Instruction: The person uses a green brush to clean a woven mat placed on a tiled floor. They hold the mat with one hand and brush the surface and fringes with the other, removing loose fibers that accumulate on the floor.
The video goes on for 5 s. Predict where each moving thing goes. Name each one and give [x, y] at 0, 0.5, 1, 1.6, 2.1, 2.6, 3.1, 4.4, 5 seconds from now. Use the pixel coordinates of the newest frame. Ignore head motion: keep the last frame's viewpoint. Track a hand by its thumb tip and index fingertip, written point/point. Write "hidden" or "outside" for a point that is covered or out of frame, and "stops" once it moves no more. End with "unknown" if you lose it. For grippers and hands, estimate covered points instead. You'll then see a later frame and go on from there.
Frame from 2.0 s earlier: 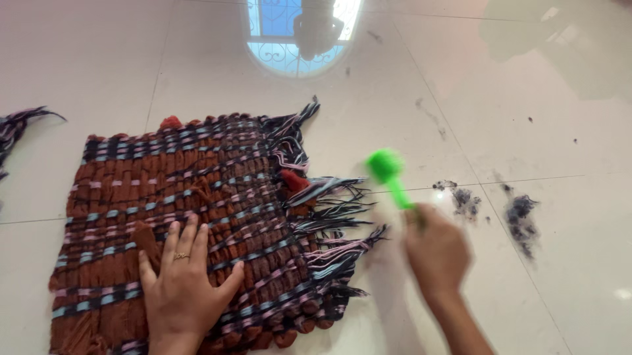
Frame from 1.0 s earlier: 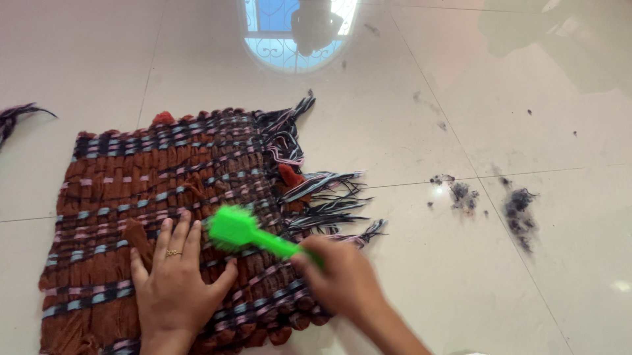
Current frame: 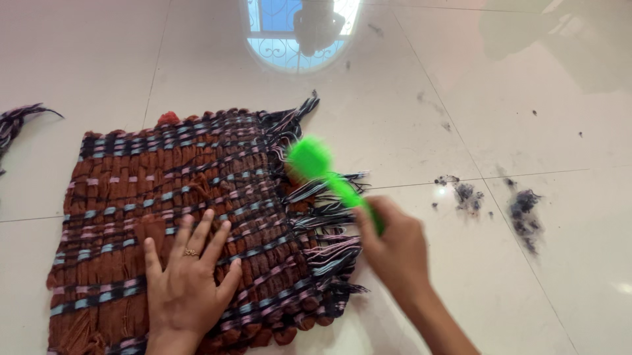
green scrub brush: [336, 184] [300, 190] [294, 201] [317, 192] [279, 224] [261, 228] [303, 177] [258, 211] [274, 198]
brown woven fringed mat: [196, 233] [198, 248] [187, 235] stops
left hand: [237, 261]/[226, 223] [241, 276]/[224, 261] [241, 264]/[200, 214] [239, 262]/[213, 213] [240, 262]/[214, 211] [239, 260]/[207, 221] [239, 259]/[213, 212] stops
right hand: [357, 210]/[359, 208] [327, 212]/[334, 216] [328, 217]/[328, 218] [344, 204]/[350, 204] [315, 234]/[321, 238] [299, 239]/[306, 243] [333, 206]/[332, 204] [289, 233]/[287, 228] [318, 215]/[317, 209]

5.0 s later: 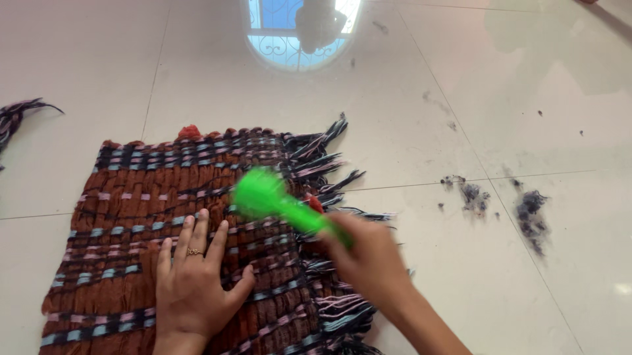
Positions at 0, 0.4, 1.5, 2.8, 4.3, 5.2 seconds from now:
green scrub brush: [288, 209] [379, 166] [381, 175] [371, 167] [382, 152] [313, 199]
left hand: [248, 268]/[225, 222] [245, 268]/[223, 222] [245, 267]/[224, 221] [246, 267]/[220, 214] [257, 245]/[225, 201] [251, 244]/[222, 205]
right hand: [334, 228]/[332, 221] [398, 191]/[402, 185] [395, 196]/[401, 189] [384, 194]/[387, 198] [390, 178]/[397, 187] [337, 210]/[344, 216]

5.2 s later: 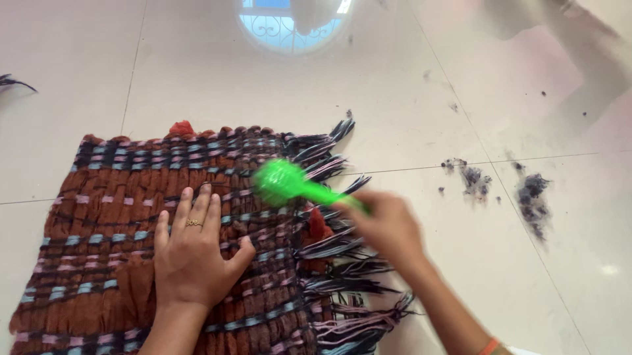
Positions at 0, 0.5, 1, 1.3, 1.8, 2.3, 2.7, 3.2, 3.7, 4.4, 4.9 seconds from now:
green scrub brush: [310, 191] [268, 205] [279, 207] [411, 143] [407, 155] [315, 179] [336, 149] [284, 192] [381, 131] [325, 155] [382, 120]
brown woven fringed mat: [184, 247] [183, 245] [184, 245] [183, 244] [183, 243] [183, 241] [188, 240] [194, 240] stops
left hand: [244, 239]/[213, 198] [242, 240]/[211, 198] [242, 239]/[211, 198] [243, 238]/[211, 198] [243, 237]/[211, 197] [241, 237]/[211, 196] [253, 243]/[244, 193] [263, 238]/[242, 214] [259, 229]/[240, 181] stops
right hand: [336, 204]/[343, 209] [302, 234]/[303, 235] [320, 226]/[318, 218] [425, 166]/[435, 160] [417, 175]/[426, 167] [347, 197]/[349, 195] [358, 182]/[360, 181] [311, 212]/[314, 214] [400, 149]/[408, 150] [351, 181]/[352, 172] [387, 156]/[395, 136]

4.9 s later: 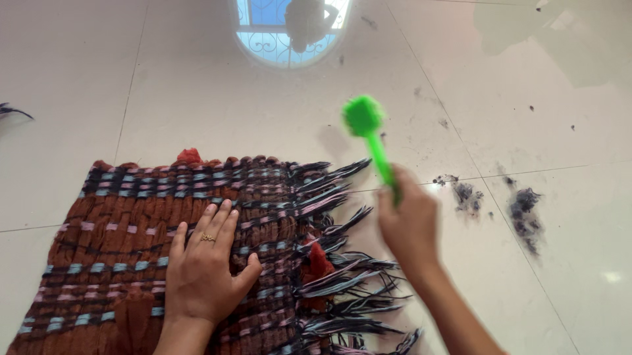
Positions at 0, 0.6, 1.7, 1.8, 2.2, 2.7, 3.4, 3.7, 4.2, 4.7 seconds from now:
green scrub brush: [374, 146] [366, 145] [337, 158] [299, 174] [416, 159] [362, 182] [372, 188] [439, 170] [430, 231] [433, 218]
brown woven fringed mat: [186, 268] [186, 269] [184, 267] [185, 266] [184, 266] [183, 269] [182, 266] [180, 269] [181, 260] [198, 254]
left hand: [253, 255]/[235, 209] [253, 255]/[235, 210] [252, 255]/[234, 210] [251, 255]/[233, 209] [251, 253]/[234, 210] [250, 254]/[233, 211] [248, 249]/[231, 207] [250, 249]/[231, 208] [246, 233]/[225, 201] [382, 189]/[366, 172]
right hand: [380, 182]/[387, 162] [379, 181]/[381, 158] [348, 185]/[344, 166] [324, 202]/[316, 183] [422, 179]/[425, 161] [391, 196]/[395, 185] [403, 203]/[405, 194] [458, 189]/[467, 182] [470, 252]/[455, 261] [476, 237]/[454, 246]

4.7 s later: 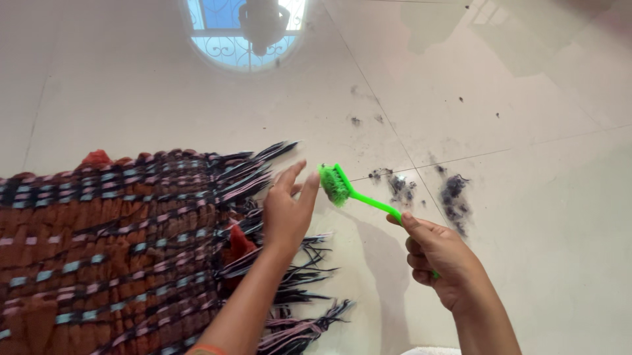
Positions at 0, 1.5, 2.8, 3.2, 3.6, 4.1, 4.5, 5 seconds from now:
green scrub brush: [367, 200] [389, 200] [402, 184] [352, 195] [302, 251] [310, 249] [313, 247] [314, 245]
brown woven fringed mat: [114, 264] [114, 264] [132, 257] [91, 268] [55, 278] [56, 296] [58, 298] [60, 302]
left hand: [316, 176]/[304, 162] [369, 193]/[370, 185] [229, 217]/[215, 205] [201, 233]/[182, 206] [142, 214]/[137, 213] [256, 348]/[255, 294] [232, 286]/[225, 284] [194, 236]/[237, 266]
right hand: [405, 213]/[389, 224] [414, 225]/[398, 226] [412, 209]/[394, 207] [380, 222]/[364, 218] [339, 266]/[337, 268] [327, 273]/[332, 284] [329, 273]/[334, 281] [330, 269]/[336, 275]

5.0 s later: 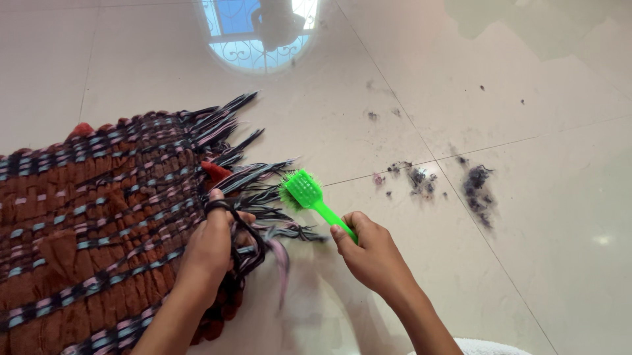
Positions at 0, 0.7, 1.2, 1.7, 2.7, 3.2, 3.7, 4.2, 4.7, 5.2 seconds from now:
green scrub brush: [320, 207] [338, 194] [277, 262] [288, 247] [343, 214] [392, 205] [413, 214] [361, 229] [279, 251] [269, 244]
brown woven fringed mat: [114, 237] [115, 239] [101, 240] [101, 238] [98, 239] [98, 239] [96, 237] [94, 240] [98, 237] [103, 235]
left hand: [216, 194]/[253, 225] [288, 256]/[265, 203] [273, 277]/[227, 212] [255, 293]/[207, 231] [264, 290]/[216, 230] [264, 290]/[218, 231] [264, 290]/[217, 230] [261, 291]/[213, 230] [263, 288]/[213, 228] [267, 286]/[218, 227]
right hand: [334, 228]/[341, 235] [349, 216]/[352, 225] [296, 276]/[296, 264] [308, 259]/[309, 246] [355, 235]/[363, 221] [399, 222]/[408, 211] [401, 225]/[411, 215] [379, 240]/[387, 232] [303, 265]/[299, 246] [295, 268]/[293, 248]

